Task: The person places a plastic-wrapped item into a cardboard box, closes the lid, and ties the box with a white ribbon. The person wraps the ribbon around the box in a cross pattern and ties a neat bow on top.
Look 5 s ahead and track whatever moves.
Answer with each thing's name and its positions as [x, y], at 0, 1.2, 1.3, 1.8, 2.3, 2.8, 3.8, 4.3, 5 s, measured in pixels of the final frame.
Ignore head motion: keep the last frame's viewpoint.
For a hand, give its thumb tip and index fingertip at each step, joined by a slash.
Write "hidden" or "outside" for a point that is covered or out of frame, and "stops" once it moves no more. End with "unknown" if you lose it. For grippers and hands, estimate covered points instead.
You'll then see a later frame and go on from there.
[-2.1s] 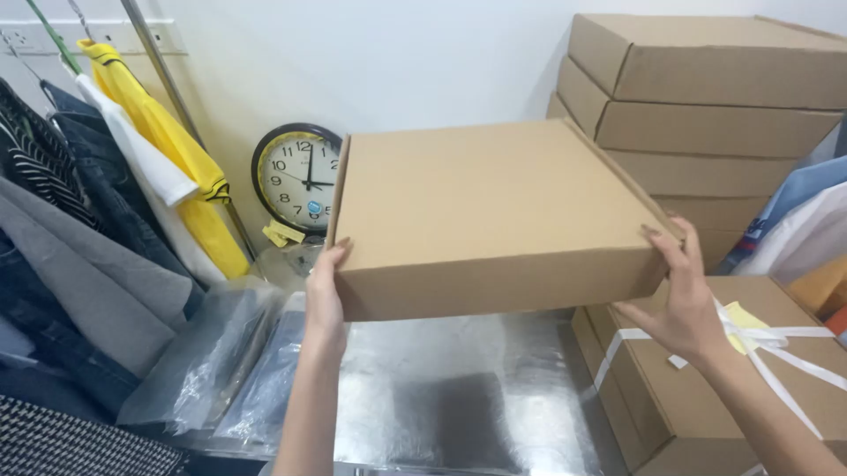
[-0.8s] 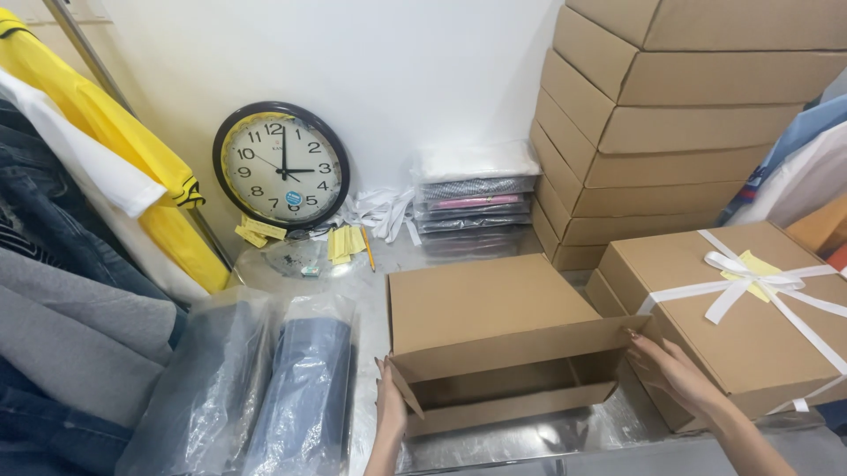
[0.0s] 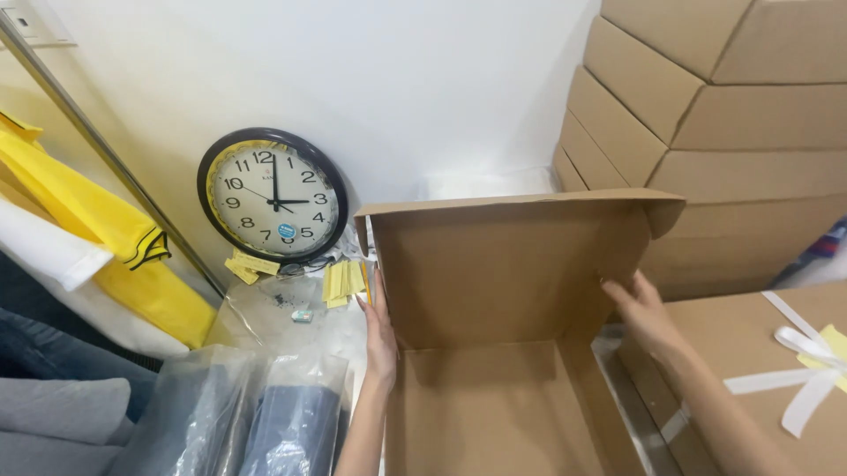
brown cardboard box with hinged lid: [500, 350] [497, 304] [497, 304] [497, 304] [497, 304] [497, 304] [497, 304] [497, 304] [486, 309]
plastic-wrapped light blue garment: [294, 426] [283, 471] [285, 470] [305, 465] [329, 461] [416, 397] [504, 382] stops
left hand: [366, 306]/[377, 273] [312, 377]/[296, 371] [284, 412]/[266, 405] [273, 469]/[252, 457] [290, 451]/[305, 453] [386, 371]/[394, 365] [508, 356]/[490, 354] [430, 290]/[424, 298] [400, 300]/[397, 302]
right hand: [606, 284]/[615, 258] [446, 343]/[459, 298] [396, 390]/[402, 361] [290, 445]/[303, 447] [322, 435]/[325, 429] [442, 385]/[443, 376] [521, 385]/[514, 405] [608, 367]/[609, 356] [575, 270]/[586, 274]

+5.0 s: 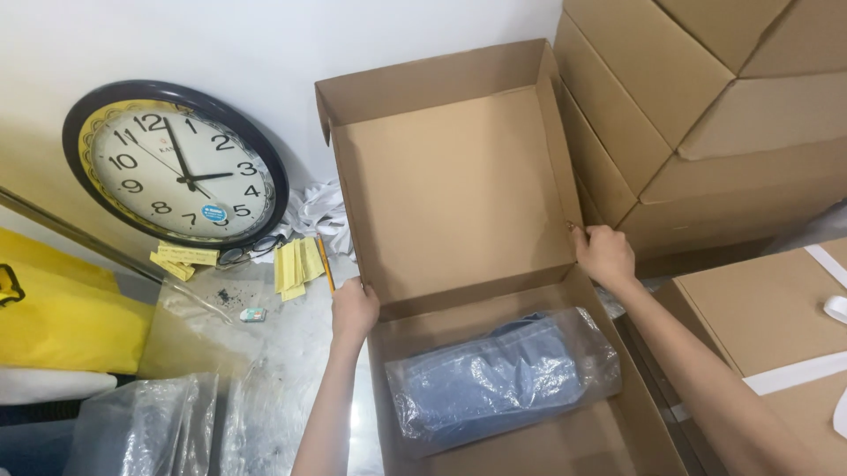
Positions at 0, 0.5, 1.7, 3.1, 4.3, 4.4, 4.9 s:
brown cardboard box with hinged lid: [470, 291] [486, 312] [504, 406] [531, 387] [525, 359] [518, 355] [511, 350]
left hand: [367, 288]/[364, 289] [367, 337]/[354, 311] outside [296, 460]/[316, 401] outside/[336, 420] outside/[349, 430] outside/[397, 460]
right hand: [576, 233]/[589, 234] [589, 295]/[600, 295] outside [816, 434]/[748, 367] [695, 423]/[679, 389] [696, 430]/[674, 401] [660, 444]/[657, 418]

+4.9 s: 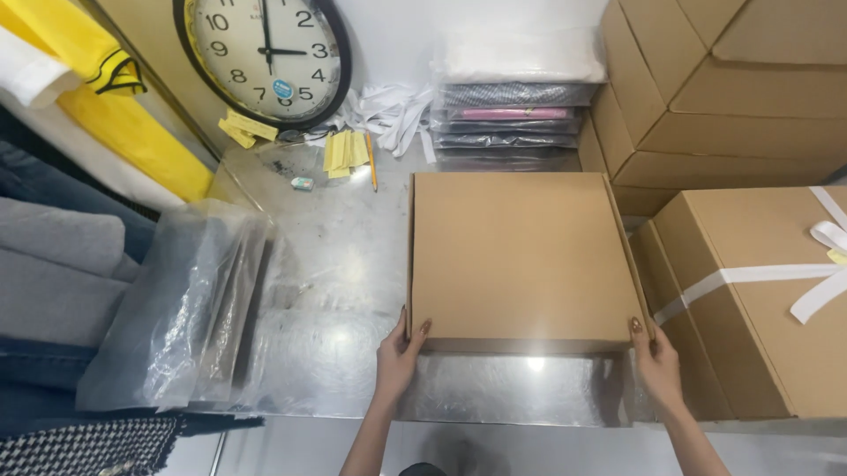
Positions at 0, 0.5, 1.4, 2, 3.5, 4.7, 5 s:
long white ribbon: hidden hidden hidden [414, 129] [467, 264] [437, 291] [450, 295]
left hand: [423, 330]/[410, 307] [428, 331]/[427, 320] [344, 202]/[348, 204] [376, 178]/[384, 179] [490, 279]/[499, 298] [432, 253]/[452, 257] [477, 217]/[502, 218]
right hand: [638, 326]/[640, 316] [648, 315]/[664, 297] [415, 187]/[413, 176] [413, 158]/[417, 161] [486, 235]/[455, 276] [521, 228]/[520, 245] [494, 285]/[500, 303]

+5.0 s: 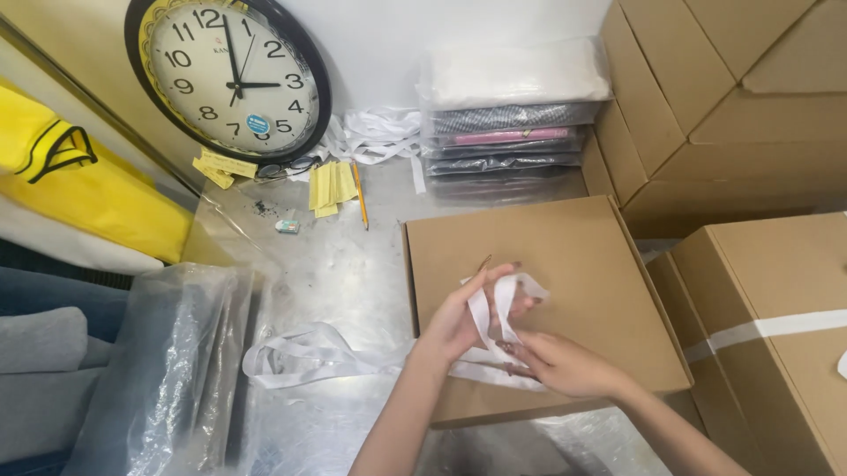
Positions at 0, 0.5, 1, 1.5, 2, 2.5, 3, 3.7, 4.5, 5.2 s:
long white ribbon: [463, 360] [469, 343] [403, 262] [432, 304] [428, 306] [392, 240] [373, 233] [362, 256] [373, 286] [363, 287]
left hand: [488, 270]/[514, 267] [409, 233]/[425, 256] [141, 273]/[146, 278] [375, 284]/[345, 247] [457, 263]/[454, 254] [276, 272]/[285, 267] [211, 265]/[221, 279] [252, 273]/[270, 242] [463, 286]/[452, 255] [351, 249]/[365, 246]
right hand: [511, 345]/[518, 364] [535, 320]/[547, 344] [598, 242]/[567, 227] [521, 250]/[516, 257] [471, 253]/[468, 260] [513, 233]/[501, 249] [551, 223]/[528, 205] [548, 197]/[550, 213] [454, 266]/[475, 284] [496, 236]/[515, 267]

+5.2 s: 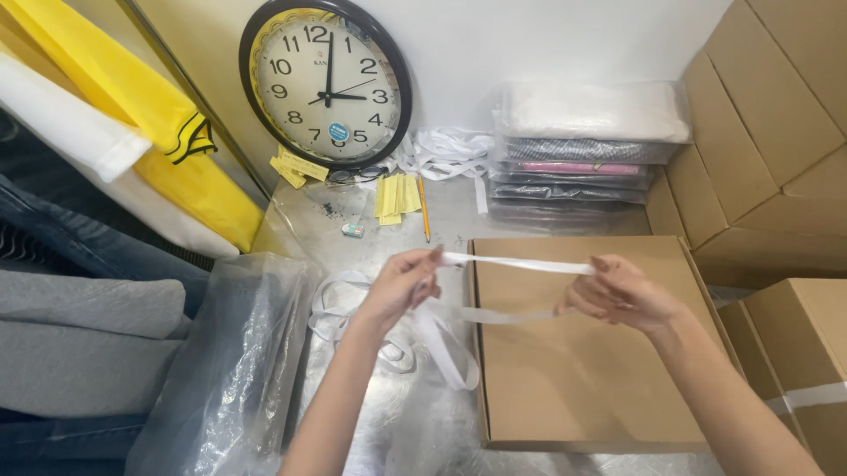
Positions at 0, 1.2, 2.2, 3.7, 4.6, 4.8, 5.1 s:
brown cardboard box with hinged lid: [598, 341] [598, 341] [601, 340] [525, 355] stops
long white ribbon: [450, 297] [420, 308] [523, 295] [563, 312] [531, 324] [541, 335] [521, 337]
left hand: [440, 259]/[450, 258] [332, 261]/[338, 263] [492, 323]/[498, 329] [579, 307]/[578, 321] [532, 319]/[534, 327] [531, 334]/[533, 340] [519, 338]/[518, 346]
right hand: [596, 264]/[610, 297] [488, 324]/[488, 320] [715, 291]/[697, 291] [671, 335]/[668, 289] [675, 343]/[674, 285] [616, 306]/[594, 277] [533, 336]/[529, 337]

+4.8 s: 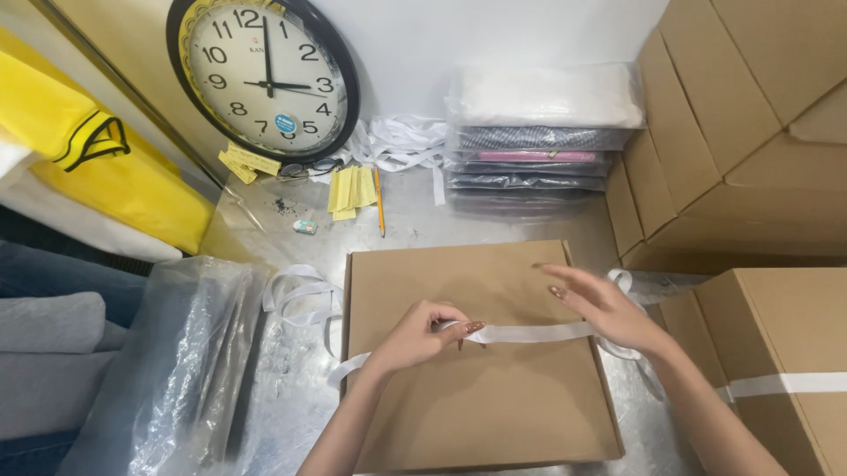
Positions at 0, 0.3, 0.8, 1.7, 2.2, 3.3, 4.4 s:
long white ribbon: [483, 333] [466, 335] [406, 322] [436, 315] [461, 324] [474, 326] [476, 319]
left hand: [473, 332]/[475, 338] [463, 336]/[462, 345] [270, 305]/[271, 314] [382, 313]/[379, 324] [346, 322]/[333, 338] [346, 327]/[341, 343] [353, 306]/[354, 320]
right hand: [563, 300]/[543, 270] [478, 333]/[475, 335] [492, 321]/[494, 327] [490, 312]/[490, 317] [557, 315]/[559, 321] [596, 318]/[600, 323] [589, 316]/[584, 318]

